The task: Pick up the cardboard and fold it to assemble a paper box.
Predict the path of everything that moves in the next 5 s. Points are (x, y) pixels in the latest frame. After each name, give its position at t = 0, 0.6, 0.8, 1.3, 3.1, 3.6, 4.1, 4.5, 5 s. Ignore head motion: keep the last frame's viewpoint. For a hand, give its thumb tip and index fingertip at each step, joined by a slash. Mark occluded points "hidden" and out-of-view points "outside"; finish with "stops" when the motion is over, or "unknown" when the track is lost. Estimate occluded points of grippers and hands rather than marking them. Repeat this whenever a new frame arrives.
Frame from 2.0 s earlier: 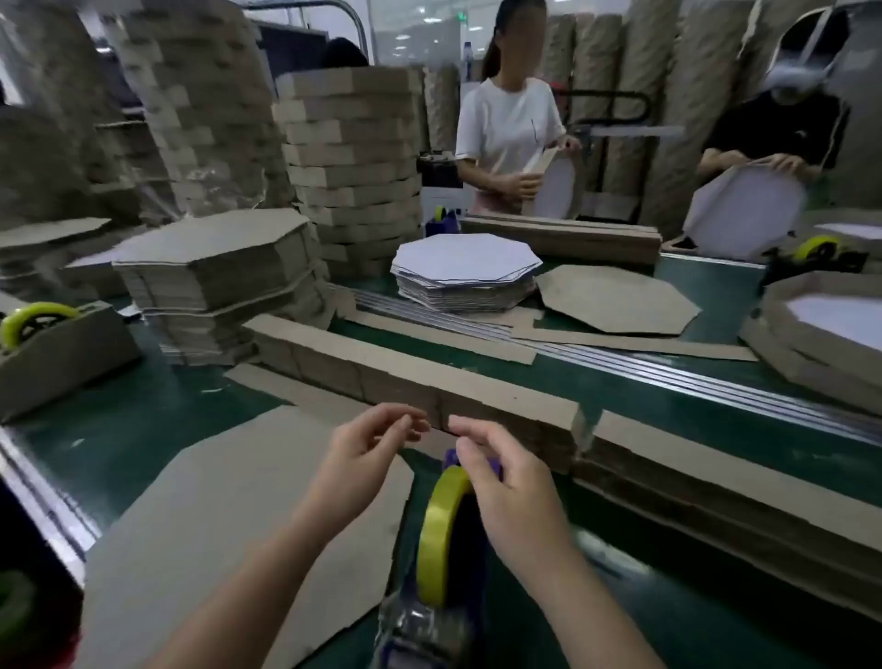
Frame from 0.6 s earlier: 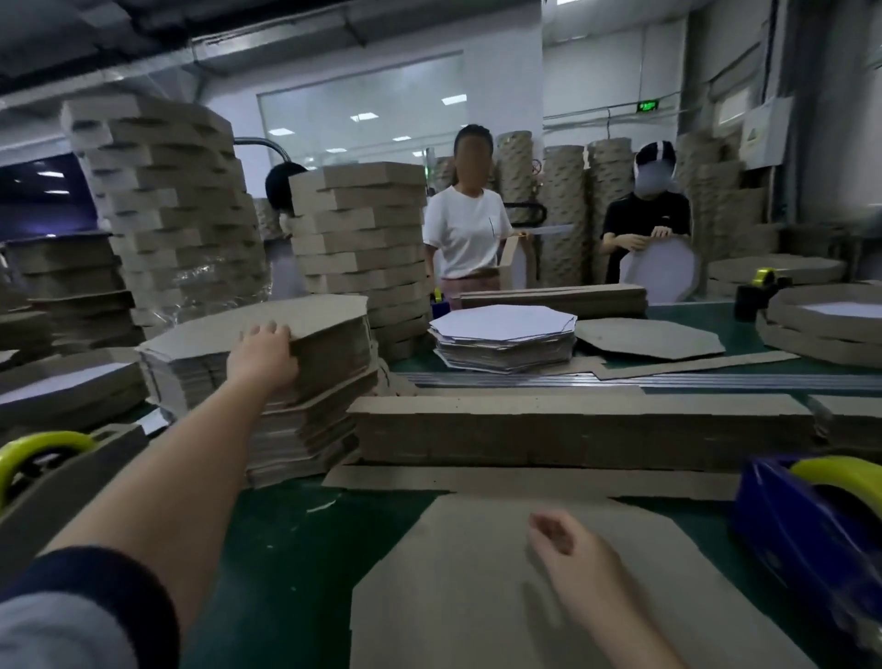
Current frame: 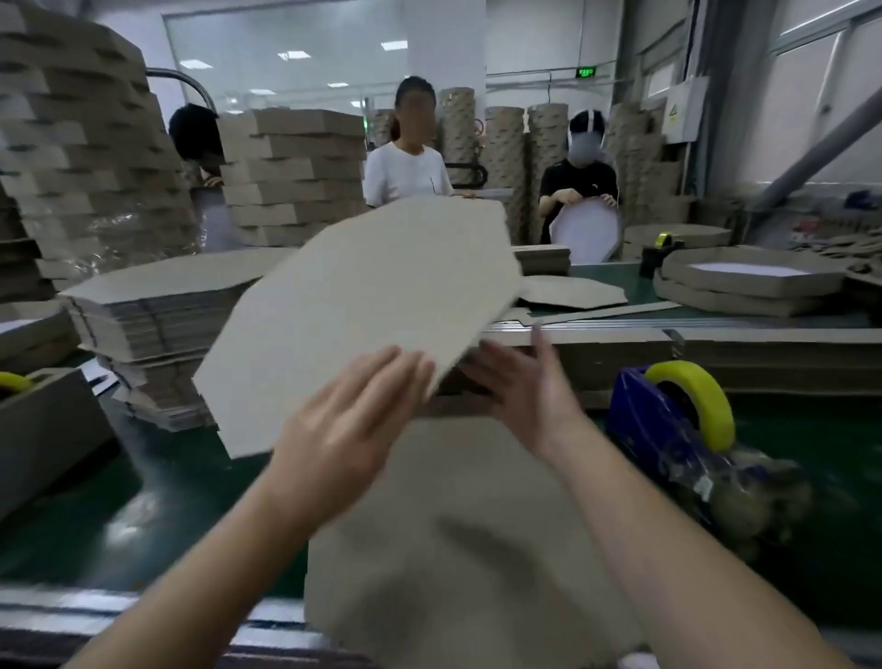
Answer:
blue tape dispenser with yellow roll: (696, 452) (696, 452) (696, 452) (696, 452) (696, 452) (696, 452) (696, 452) (696, 452) (766, 466)
octagonal cardboard sheet: (361, 317) (576, 517) (619, 583) outside hidden (630, 623) outside outside outside
octagonal cardboard sheet: (462, 545) (462, 545) (462, 545) (462, 545) hidden hidden (304, 273) stops
left hand: (395, 396)/(421, 363) (478, 415)/(464, 368) (452, 347)/(435, 341) (676, 517)/(683, 534) unknown
right hand: (528, 326)/(474, 343) (766, 457)/(730, 430) (849, 529)/(811, 486) (732, 520)/(702, 468) unknown

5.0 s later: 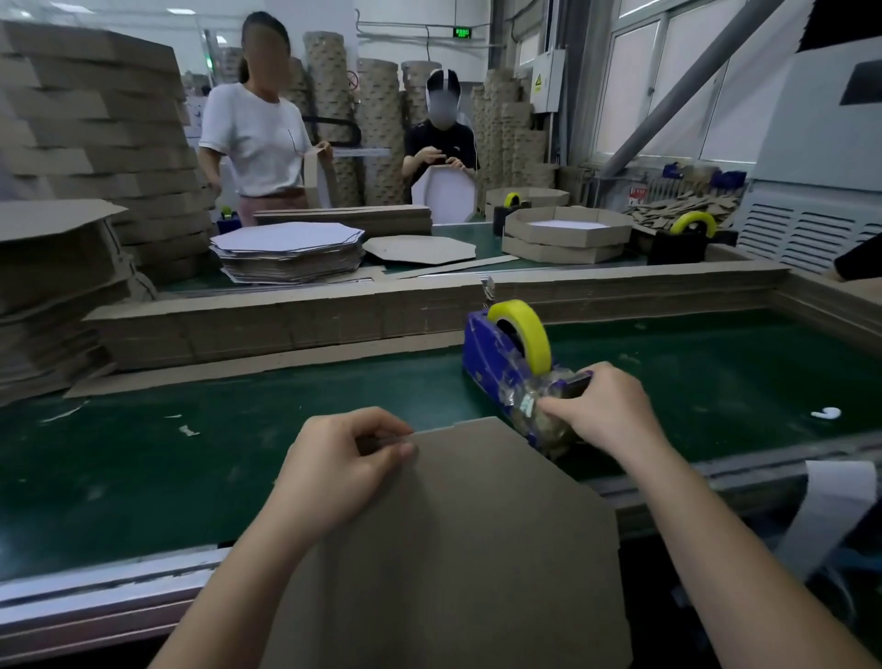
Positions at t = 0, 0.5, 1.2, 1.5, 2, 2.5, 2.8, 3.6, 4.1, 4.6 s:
blue tape dispenser with yellow roll: (521, 375) (569, 368) stops
octagonal cardboard sheet: (455, 559) (431, 551) (427, 534) (425, 535) (609, 621) (609, 621) (609, 621) (609, 621) (525, 615) (531, 603)
long creased cardboard strip: (289, 295) (289, 295) (300, 295) (365, 265) (597, 269) (624, 458) (624, 440) (634, 436) (604, 466) (539, 448)
left hand: (408, 448)/(412, 440) (395, 380)/(398, 392) (291, 305)/(301, 291) (300, 252)/(311, 221) (395, 306)/(460, 210) (467, 497)/(484, 448) (482, 466)/(487, 429) (468, 442)/(486, 396) (554, 469)/(551, 410) (499, 457)/(487, 410)
right hand: (532, 398)/(576, 391) (394, 423)/(427, 447) (396, 421)/(430, 443) (383, 388)/(394, 368) (683, 239)/(617, 216) (775, 445)/(735, 405) (771, 425)/(732, 392) (793, 428)/(770, 441) (583, 465)/(574, 418) (530, 463)/(514, 401)

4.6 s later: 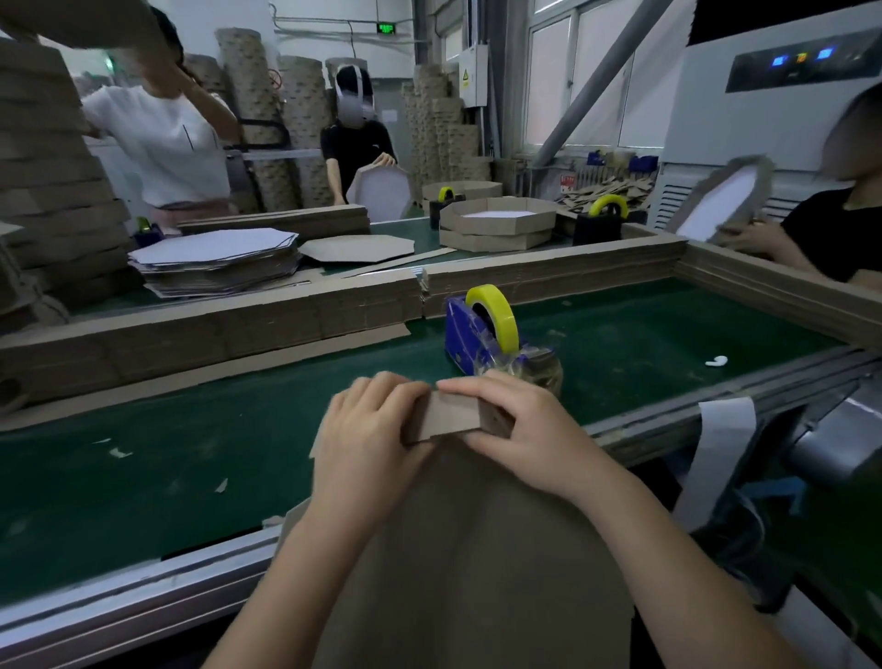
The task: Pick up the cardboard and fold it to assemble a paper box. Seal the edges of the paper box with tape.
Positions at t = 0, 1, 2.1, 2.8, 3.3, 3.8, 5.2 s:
octagonal cardboard sheet: (469, 559) (429, 552) (423, 547) (462, 553) (458, 554) (461, 555) (469, 561)
long creased cardboard strip: (452, 414) (442, 397) (398, 422) (485, 429) (501, 431) (505, 428) (514, 430)
left hand: (429, 431)/(414, 390) (373, 482)/(291, 448) (349, 509)/(304, 410) (436, 458)/(465, 425) (431, 461)/(464, 423) (438, 462)/(472, 417) (458, 464)/(470, 441)
right hand: (455, 433)/(436, 378) (497, 416)/(471, 369) (453, 436)/(417, 388) (505, 446)/(462, 403) (523, 344)/(534, 358) (538, 338)/(540, 341) (555, 365)/(567, 379)

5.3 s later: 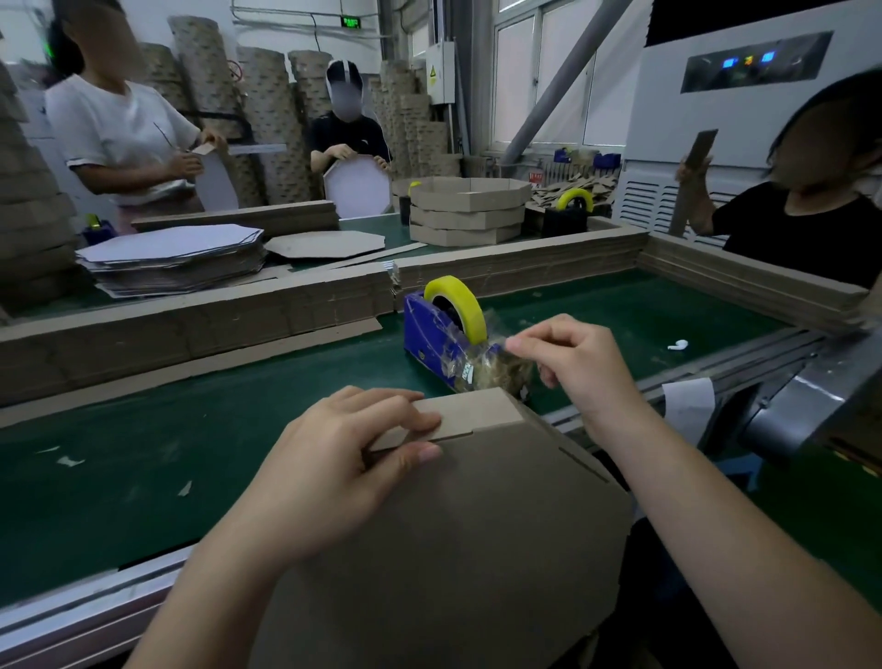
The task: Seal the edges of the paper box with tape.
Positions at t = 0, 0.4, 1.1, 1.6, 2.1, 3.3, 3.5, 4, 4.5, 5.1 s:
octagonal cardboard sheet: (448, 552) (413, 571) (410, 584) (415, 589) (420, 593) (432, 573) (442, 568) (438, 575) (433, 565) (434, 551)
long creased cardboard strip: (489, 411) (484, 417) (483, 423) (485, 427) (441, 440) (444, 453) (460, 448) (480, 434) (473, 425) (473, 419)
left hand: (438, 448)/(439, 430) (419, 450)/(440, 424) (414, 458)/(442, 436) (451, 448)/(433, 451) (422, 528)/(418, 439) (382, 505)/(406, 452) (444, 483)/(463, 447) (431, 466)/(448, 430) (426, 452)/(443, 418) (425, 445)/(442, 414)
right hand: (503, 338)/(510, 348) (424, 449)/(419, 467) (434, 455)/(426, 483) (430, 483)/(425, 511) (466, 416)/(459, 421) (458, 443)/(441, 419) (460, 431)/(440, 419) (515, 320)/(514, 331) (487, 333)/(496, 340) (518, 334)/(521, 340)

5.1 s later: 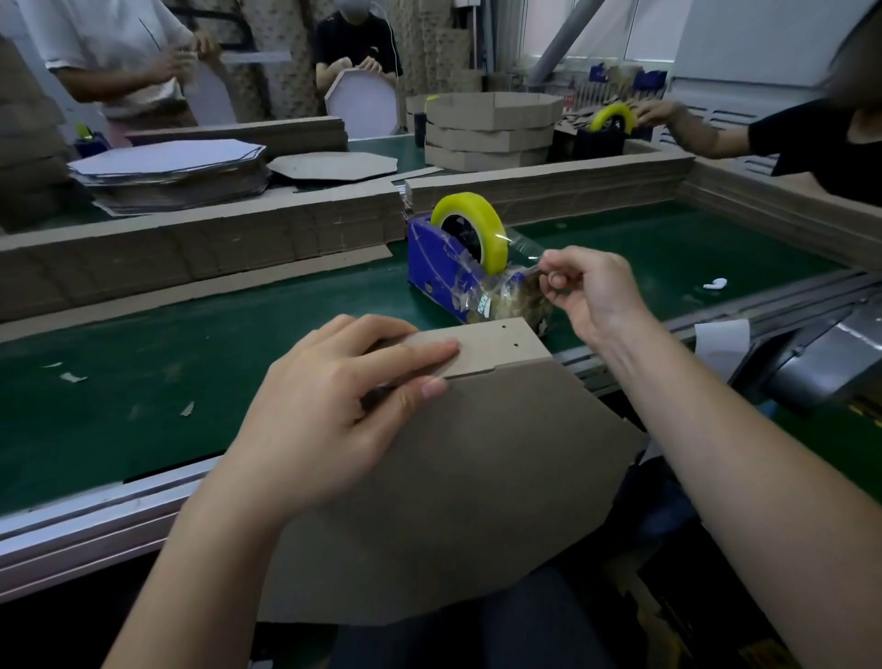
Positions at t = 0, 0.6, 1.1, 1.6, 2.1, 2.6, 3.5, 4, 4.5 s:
long creased cardboard strip: (489, 346) (496, 341) (496, 339) (499, 342) (497, 343) (498, 345) (472, 346) (457, 368) (450, 373)
left hand: (434, 371)/(454, 340) (445, 365)/(461, 337) (451, 366)/(449, 358) (441, 375)/(448, 358) (432, 376)/(474, 353) (478, 364)/(455, 369) (467, 396)/(457, 301) (390, 431)/(383, 332) (447, 407)/(459, 358)
right hand: (542, 262)/(545, 267) (562, 295)/(574, 308) (529, 291)/(521, 297) (467, 362)/(457, 398) (460, 377)/(448, 417) (446, 408)/(444, 455) (527, 336)/(533, 381) (526, 347)/(501, 338) (455, 358)/(453, 354)

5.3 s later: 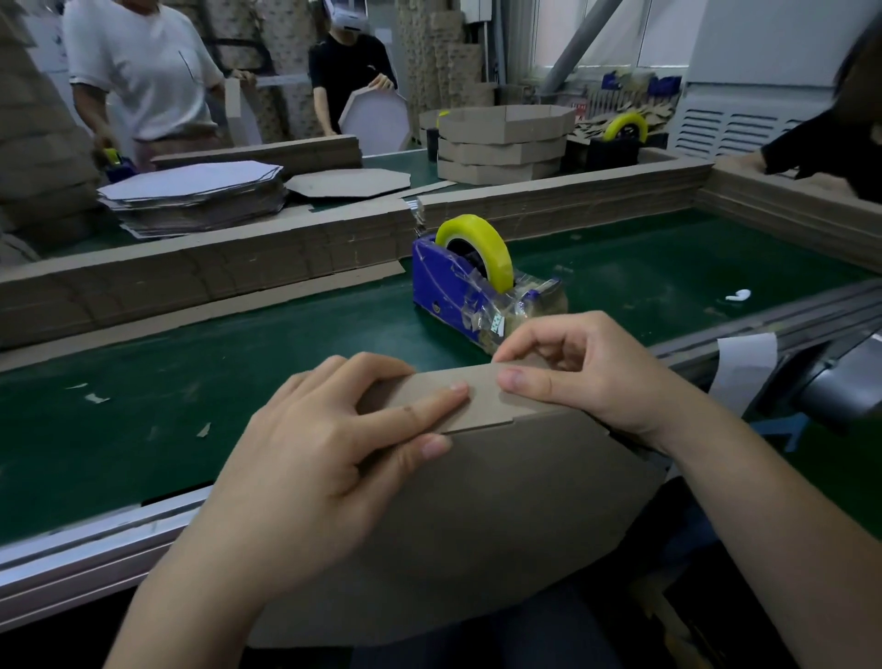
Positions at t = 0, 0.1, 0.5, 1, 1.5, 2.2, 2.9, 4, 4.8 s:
octagonal cardboard sheet: (455, 517) (458, 518) (447, 523) (453, 516) (450, 508) (457, 509) (451, 515) (436, 519) (459, 535)
long creased cardboard strip: (475, 396) (479, 391) (499, 389) (497, 384) (500, 380) (506, 378) (508, 379) (483, 376) (465, 397)
left hand: (439, 427)/(462, 383) (443, 424)/(470, 381) (454, 416)/(480, 379) (451, 415)/(474, 377) (447, 409)/(470, 373) (464, 406)/(471, 387) (460, 413)/(477, 381) (470, 417)/(446, 398) (428, 459)/(423, 387)
right hand: (499, 379)/(490, 373) (494, 373)/(494, 372) (527, 265)/(525, 285) (529, 266)/(534, 277) (564, 289)/(581, 294) (586, 281)/(589, 290) (507, 409)/(477, 433) (532, 412)/(510, 445) (540, 353)/(530, 360)

